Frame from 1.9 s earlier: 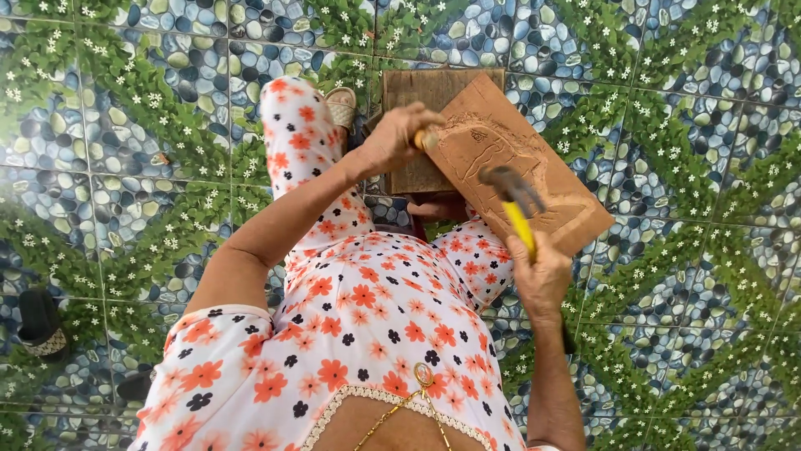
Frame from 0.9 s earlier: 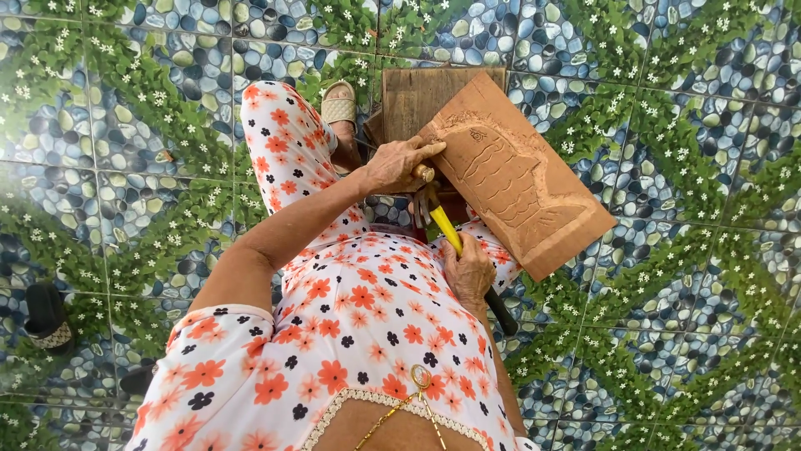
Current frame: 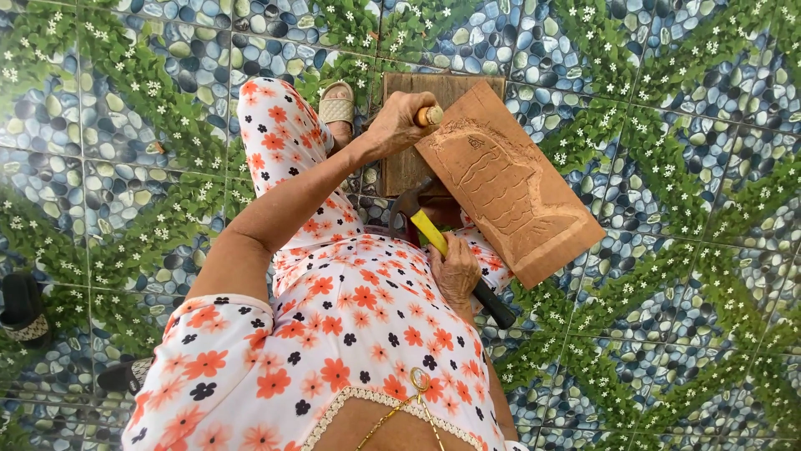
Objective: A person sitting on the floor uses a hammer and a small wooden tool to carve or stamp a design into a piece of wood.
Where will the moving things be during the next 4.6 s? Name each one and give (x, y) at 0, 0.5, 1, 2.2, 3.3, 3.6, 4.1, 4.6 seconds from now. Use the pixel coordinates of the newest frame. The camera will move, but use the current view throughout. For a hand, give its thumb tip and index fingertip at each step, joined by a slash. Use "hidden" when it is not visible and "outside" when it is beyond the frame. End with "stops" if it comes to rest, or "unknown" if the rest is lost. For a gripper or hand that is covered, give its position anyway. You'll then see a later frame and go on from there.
claw hammer with yellow and black handle: (442, 246) (441, 237) (436, 234) (438, 234) (436, 233) (431, 216) (412, 146) (409, 153)
wood-handled chisel: (425, 118) (412, 101) (421, 93) (434, 107) (417, 118) (392, 120) (380, 112) (397, 127)
left hand: (437, 123)/(430, 117) (431, 104)/(427, 102) (445, 81)/(443, 80) (456, 107)/(451, 110) (437, 121)/(425, 122) (409, 122)/(402, 120) (387, 120)/(382, 105) (402, 133)/(404, 117)
right hand: (430, 244)/(445, 235) (430, 235)/(444, 222) (425, 233)/(441, 226) (424, 232)/(441, 225) (420, 231)/(439, 225) (415, 210)/(430, 204) (406, 146)/(428, 118) (467, 153)/(481, 142)

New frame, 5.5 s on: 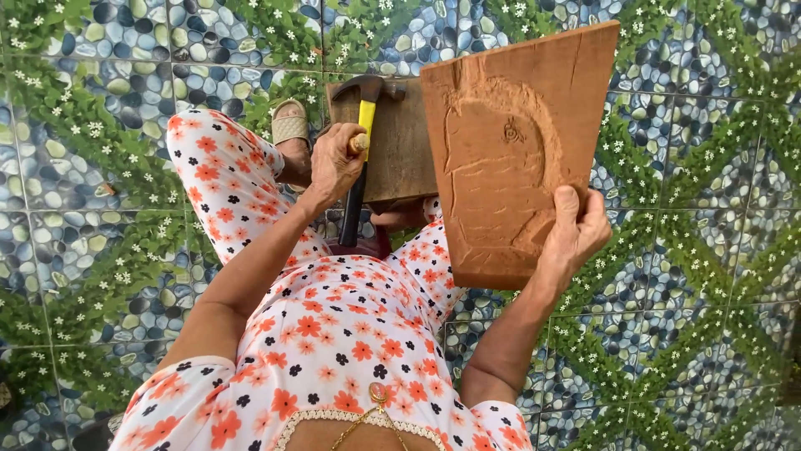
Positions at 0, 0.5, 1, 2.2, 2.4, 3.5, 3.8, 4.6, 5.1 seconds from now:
wood-handled chisel: (357, 144) (398, 165) (406, 176) (422, 182) (418, 185) (413, 198) (402, 180) (396, 156) (411, 154)
wooden board with fish carving: (513, 157) (522, 185) (527, 199) (524, 200) (516, 194) (501, 200) (486, 201) (480, 204) (476, 203)
left hand: (365, 145)/(365, 133) (449, 169)/(452, 151) (467, 168)/(466, 159) (490, 173)/(478, 160) (487, 171)/(468, 157) (467, 190)/(463, 179) (455, 179)/(453, 172) (453, 164)/(451, 153) (456, 153)/(456, 140)
right hand: (559, 184)/(559, 204) (564, 229)/(554, 239) (555, 252)/(550, 246) (541, 250)/(559, 236) (557, 250)/(592, 243) (479, 220)/(492, 182) (507, 228)/(515, 193) (557, 204)/(590, 189) (550, 201)/(572, 185)

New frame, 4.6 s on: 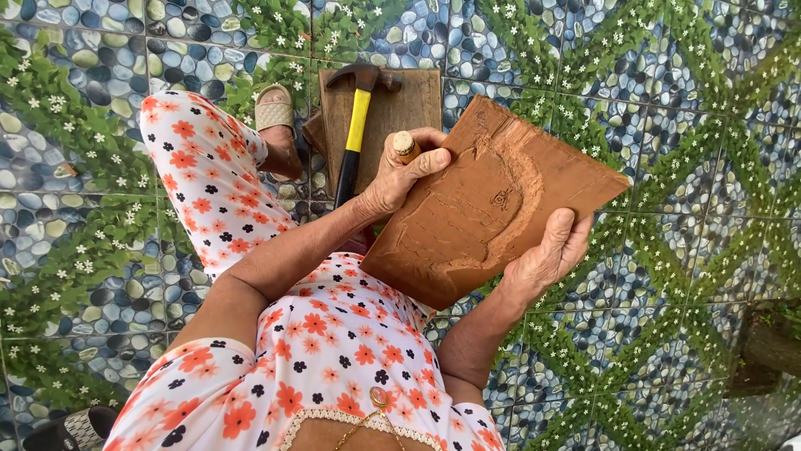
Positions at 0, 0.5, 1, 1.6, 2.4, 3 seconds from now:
wood-handled chisel: (403, 148) (418, 147) (443, 137) (440, 124) (417, 124) (426, 131)
left hand: (461, 159)/(459, 147) (464, 148)/(464, 134) (477, 139)/(460, 133) (477, 133)/(455, 129) (455, 137)/(461, 123) (459, 146)/(460, 128)
right hand: (562, 202)/(593, 189) (552, 199)/(574, 185) (551, 203)/(568, 189) (547, 200)/(570, 185) (547, 194)/(556, 185) (548, 200)/(554, 188)

